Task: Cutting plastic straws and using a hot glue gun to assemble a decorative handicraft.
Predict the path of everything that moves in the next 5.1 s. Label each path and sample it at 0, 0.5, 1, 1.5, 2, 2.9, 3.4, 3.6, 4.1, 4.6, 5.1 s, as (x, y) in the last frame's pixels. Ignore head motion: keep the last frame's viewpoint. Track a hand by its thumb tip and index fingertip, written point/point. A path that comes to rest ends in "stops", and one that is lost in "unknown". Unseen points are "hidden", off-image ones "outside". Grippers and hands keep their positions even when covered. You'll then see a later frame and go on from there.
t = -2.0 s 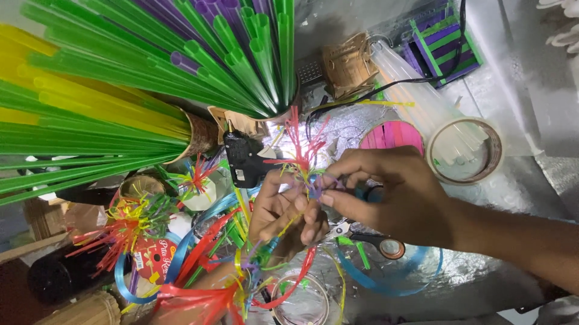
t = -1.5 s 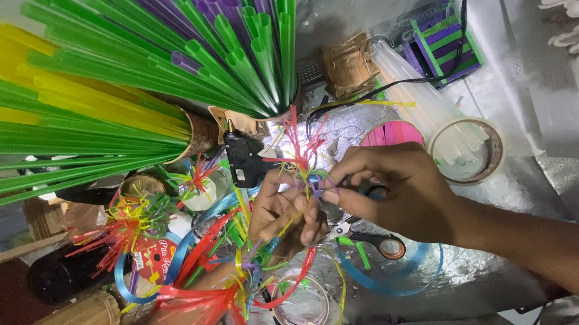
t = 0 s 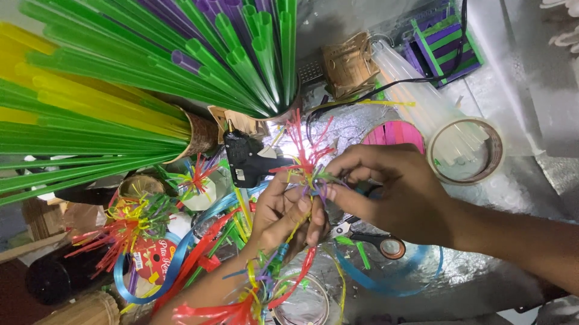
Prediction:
multicolored straw flower sprig with two blooms: (310, 187) (313, 189) (315, 190) (315, 190) (322, 189) (322, 185) (321, 183) (321, 182) (320, 181) (326, 199) (340, 218)
left hand: (308, 203)/(312, 182) (311, 203)/(316, 180) (315, 206)/(316, 190) (313, 205)/(316, 189) (327, 211)/(318, 197) (319, 216)/(309, 197) (313, 211)/(313, 192) (311, 210)/(315, 192) (312, 211)/(319, 189) (315, 223)/(331, 214) (326, 239)/(309, 219)
right hand: (328, 190)/(332, 180) (329, 192)/(330, 183) (325, 191)/(327, 188) (324, 194)/(326, 186) (330, 191)/(343, 192) (327, 188)/(327, 193) (332, 183)/(345, 197) (330, 183)/(338, 190) (329, 189)/(323, 187) (342, 190)/(344, 204) (350, 221)/(354, 214)

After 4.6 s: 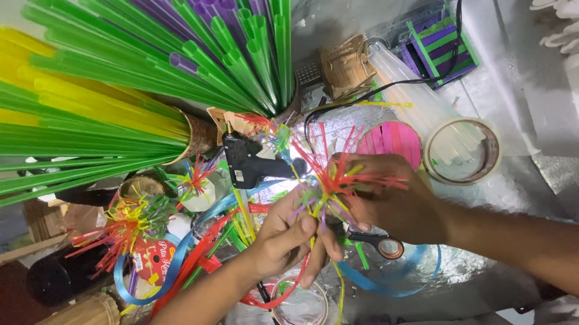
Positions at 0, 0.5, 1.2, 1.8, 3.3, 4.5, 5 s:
multicolored straw flower sprig with two blooms: (324, 199) (338, 217) (326, 216) (313, 191) (306, 176) (265, 201) (179, 217)
black hot glue gun: (247, 162) (247, 162) (247, 162) (247, 162) (247, 162) hidden (338, 215)
left hand: (313, 223)/(329, 214) (324, 238)/(306, 219) (316, 222)/(312, 213) (314, 209)/(316, 191) (301, 190)/(298, 179) (256, 216)/(243, 203) (197, 225)/(178, 223)
right hand: (339, 190)/(342, 204) (347, 220)/(351, 214) (331, 214)/(342, 215) (319, 196)/(333, 223) (334, 257)/(310, 245) (319, 161)/(287, 158) (333, 208)/(332, 190)

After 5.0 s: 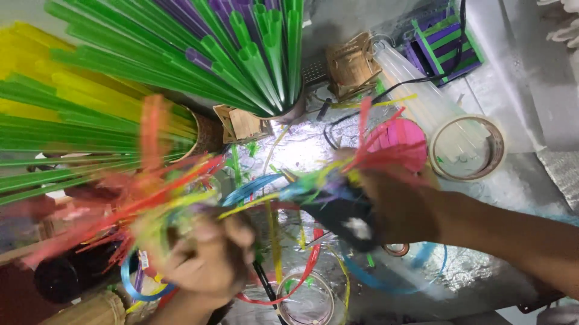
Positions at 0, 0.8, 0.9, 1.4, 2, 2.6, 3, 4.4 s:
multicolored straw flower sprig with two blooms: (185, 212) (297, 167) (298, 168) (306, 174) (313, 177) stops
black hot glue gun: (342, 212) (378, 223) (371, 222) (362, 221) stops
left hand: (204, 221)/(184, 219) (290, 189)/(281, 169) (290, 190)/(281, 171) (296, 196)/(289, 177) (302, 199)/(295, 178) (302, 200)/(294, 181) stops
right hand: (336, 205)/(335, 187) (396, 193)/(369, 181) (389, 189)/(366, 180) (380, 181)/(361, 183) (376, 186)/(362, 185) (361, 184)/(370, 183) (367, 185)/(364, 181) (368, 188)/(366, 186)

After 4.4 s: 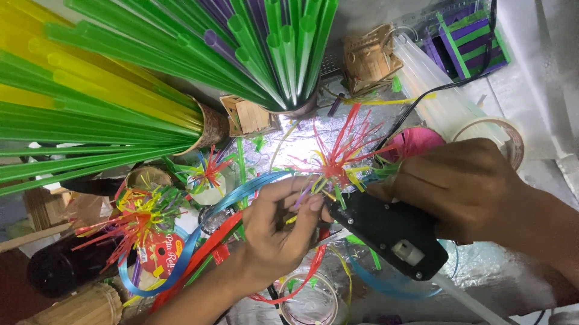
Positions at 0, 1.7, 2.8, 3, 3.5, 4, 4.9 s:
multicolored straw flower sprig with two blooms: (330, 180) (185, 241) (249, 201) (278, 193) (323, 178) (325, 175) (323, 167)
black hot glue gun: (394, 231) (277, 191) (266, 152) (272, 158) stops
left hand: (316, 203)/(309, 184) (217, 255)/(227, 260) (261, 217)/(236, 203) (280, 214)/(263, 200) (305, 204)/(300, 186) (314, 206)/(306, 184) (312, 200)/(317, 189)
right hand: (388, 193)/(384, 190) (316, 212)/(292, 164) (298, 185)/(288, 166) (320, 231)/(308, 227) (357, 203)/(309, 209) (351, 196)/(344, 192) (331, 183)/(348, 176)

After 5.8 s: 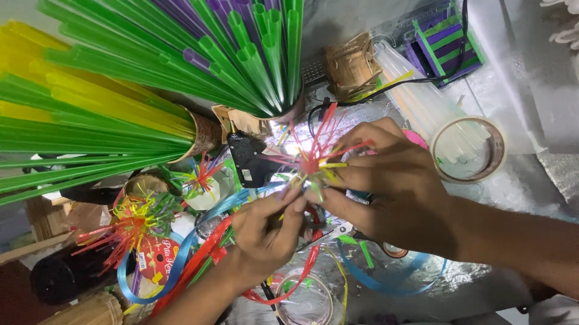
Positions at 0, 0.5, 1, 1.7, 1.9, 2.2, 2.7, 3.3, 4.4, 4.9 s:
multicolored straw flower sprig with two blooms: (310, 175) (318, 183) (314, 186) (316, 186) (317, 186) (320, 187) (310, 185) (296, 179) (271, 171) (292, 174)
left hand: (300, 206)/(292, 196) (304, 209)/(294, 191) (303, 213)/(295, 197) (303, 209)/(296, 191) (304, 208)/(299, 189) (304, 209)/(299, 190) (299, 206)/(293, 185) (285, 205)/(283, 185) (271, 196)/(271, 175) (286, 197)/(284, 180)
right hand: (308, 190)/(316, 180) (312, 189)/(330, 196) (318, 192)/(323, 181) (319, 188)/(336, 184) (316, 185)/(321, 176) (331, 190)/(324, 183) (326, 205)/(327, 182) (333, 194)/(340, 190) (342, 213)/(345, 224) (400, 156)/(424, 167)

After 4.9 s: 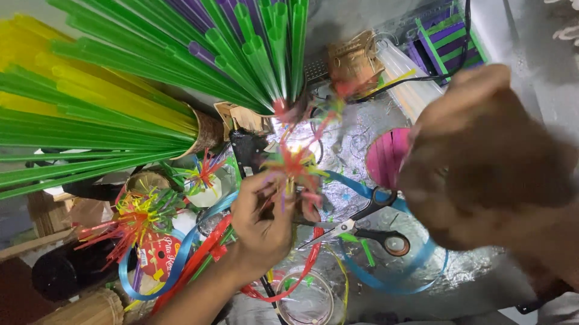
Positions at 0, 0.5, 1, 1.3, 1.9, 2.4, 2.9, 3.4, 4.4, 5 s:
multicolored straw flower sprig with two blooms: (294, 172) (297, 183) (303, 177) (312, 182) (307, 174) (316, 180) (322, 180) (321, 185) (308, 189) (307, 186)
left hand: (288, 194)/(287, 178) (295, 202)/(285, 189) (300, 198)/(299, 199) (301, 200)/(301, 201) (302, 197)/(298, 190) (311, 201)/(304, 193) (313, 202)/(311, 200) (315, 204)/(306, 209) (304, 189)/(302, 181) (310, 193)/(282, 156)
right hand: (403, 154)/(427, 164) (313, 204)/(319, 197) (317, 193)/(323, 187) (323, 195)/(343, 197) (319, 196)/(347, 197) (331, 185)/(353, 196) (325, 184)/(335, 204) (321, 193)/(334, 221) (329, 195)/(343, 206) (333, 184)/(362, 205)

